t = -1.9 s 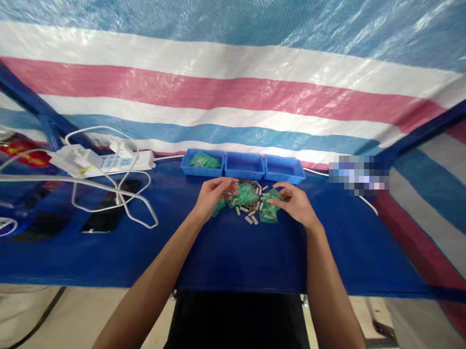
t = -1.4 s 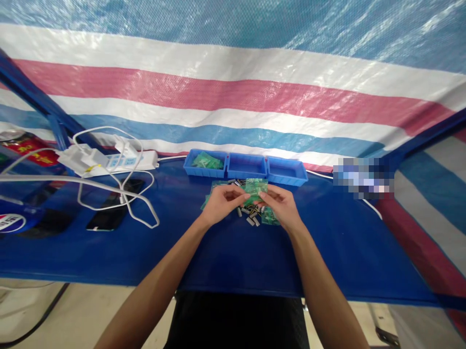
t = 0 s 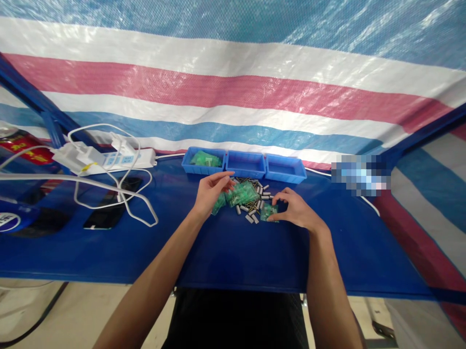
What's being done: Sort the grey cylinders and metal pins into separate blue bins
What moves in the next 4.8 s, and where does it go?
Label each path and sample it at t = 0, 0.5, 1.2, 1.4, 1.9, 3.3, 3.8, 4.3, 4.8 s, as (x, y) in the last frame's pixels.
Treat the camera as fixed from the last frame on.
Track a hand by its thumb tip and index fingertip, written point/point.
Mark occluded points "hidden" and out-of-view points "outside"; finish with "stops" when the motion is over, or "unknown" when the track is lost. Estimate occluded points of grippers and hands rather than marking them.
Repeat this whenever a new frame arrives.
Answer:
small green plastic bag: (268, 211) (270, 208) (250, 191) (241, 182) (207, 161) (207, 161) hidden hidden hidden
small green plastic bag: (244, 192) (244, 192) (244, 192) (244, 192) (244, 192) (238, 179) (205, 159) stops
left hand: (232, 177)/(234, 174) (238, 181)/(240, 181) (249, 198)/(245, 204) (240, 188)/(237, 196) (228, 177)/(228, 177) (225, 176)/(227, 177) (212, 173)/(211, 166) (235, 198)/(236, 185) (235, 191)/(242, 186)
right hand: (268, 218)/(272, 206) (269, 204)/(273, 205) (253, 194)/(260, 182) (261, 187)/(261, 182) (252, 194)/(252, 194) (241, 180)/(242, 178) (221, 161)/(213, 161) (248, 170)/(249, 180) (255, 180)/(252, 184)

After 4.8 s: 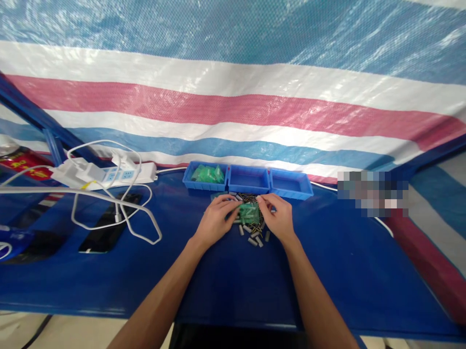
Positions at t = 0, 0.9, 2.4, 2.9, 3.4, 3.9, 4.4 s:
small green plastic bag: (249, 211) (222, 173) (212, 176) hidden hidden hidden hidden
small green plastic bag: hidden (222, 202) (236, 208) (223, 174) (210, 174) stops
small green plastic bag: (218, 223) (218, 223) (218, 223) (218, 223) (216, 223) (220, 213) (236, 208)
left hand: (239, 210)/(246, 205) (215, 197)/(218, 196) (233, 203)/(233, 203) (206, 187)/(211, 193) (219, 219)/(218, 204) (220, 218)/(220, 199) (235, 206)/(229, 202)
right hand: (260, 199)/(257, 203) (233, 176)/(228, 176) (241, 209)/(242, 203) (231, 179)/(229, 177) (222, 179)/(214, 173) (256, 200)/(249, 198) (240, 211)/(240, 198)

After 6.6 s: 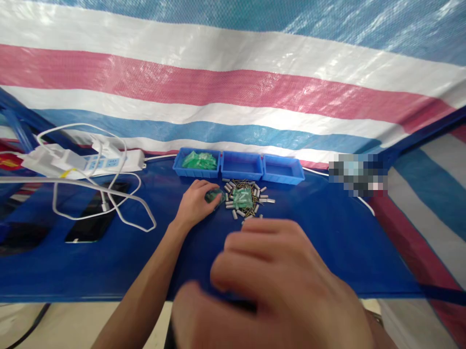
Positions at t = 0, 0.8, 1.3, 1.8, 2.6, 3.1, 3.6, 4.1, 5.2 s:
small green plastic bag: (213, 196) (209, 188) (225, 185) (231, 189) (199, 159) (197, 161) (202, 160) (202, 160) hidden
small green plastic bag: (242, 198) (242, 198) (242, 198) (242, 198) (242, 198) (242, 198) (242, 200) (237, 184) (233, 182)
left hand: (219, 194)/(220, 190) (216, 185)/(213, 177) (224, 188)/(219, 172) (229, 194)/(227, 201) (199, 177)/(204, 181) (205, 182)/(209, 187) (244, 210)/(249, 195) (233, 185)/(237, 184) (219, 173)/(224, 180)

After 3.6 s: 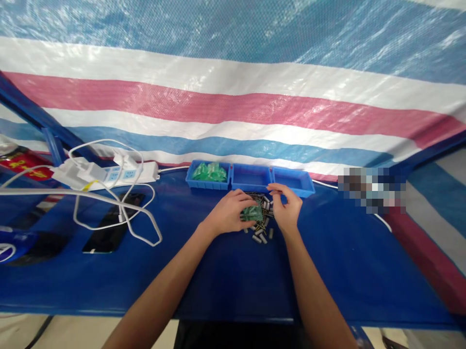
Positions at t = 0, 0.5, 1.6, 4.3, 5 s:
small green plastic bag: (252, 212) (247, 197) (243, 194) (214, 171) (214, 171)
left hand: (254, 223)/(259, 207) (244, 198)/(248, 196) (230, 186)/(234, 192) (224, 190)/(224, 196) (224, 191)/(225, 196)
right hand: (276, 191)/(269, 187) (268, 193)/(262, 189) (244, 198)/(247, 191) (344, 319)/(347, 292) (299, 307)/(303, 315)

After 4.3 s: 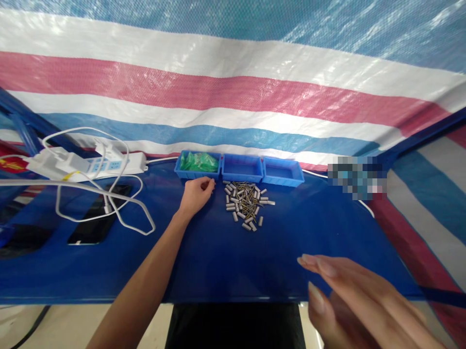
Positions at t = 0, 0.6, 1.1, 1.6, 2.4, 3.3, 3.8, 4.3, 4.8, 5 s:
left hand: (214, 181)/(215, 187) (214, 182)/(215, 187) (215, 182)/(216, 188) (215, 181)/(216, 188) (214, 182)/(216, 188) (219, 186)/(220, 190) (227, 194)/(239, 191) (243, 200)/(245, 197) (235, 192)/(236, 193) (230, 188)/(224, 195)
right hand: (316, 293)/(316, 266) (279, 286)/(279, 292) unknown

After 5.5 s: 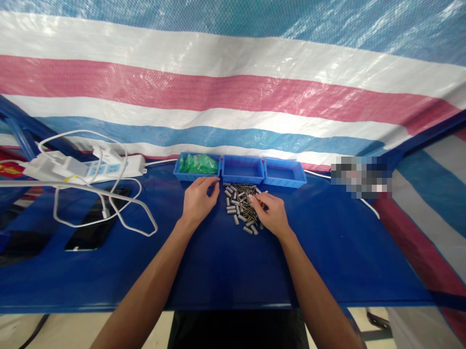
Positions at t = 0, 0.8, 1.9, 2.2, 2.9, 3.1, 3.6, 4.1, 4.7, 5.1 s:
small grey cylinder: hidden hidden hidden hidden hidden hidden hidden hidden (222, 195) (233, 190)
left hand: (218, 185)/(220, 183) (214, 200)/(228, 194) (213, 195)/(223, 195) (209, 188)/(219, 188) (209, 188)/(216, 187) (209, 189)/(216, 187) (215, 191)/(221, 189) (223, 197)/(235, 193) (226, 196)/(225, 191) (234, 192)/(230, 189)
right hand: (251, 199)/(252, 207) (253, 198)/(254, 207) (250, 201)/(249, 206) (203, 239)/(204, 212) (189, 265)/(191, 227) (191, 331)/(180, 307) (212, 230)/(225, 232) (253, 193)/(262, 209) (254, 192)/(264, 209) (249, 199)/(246, 189)

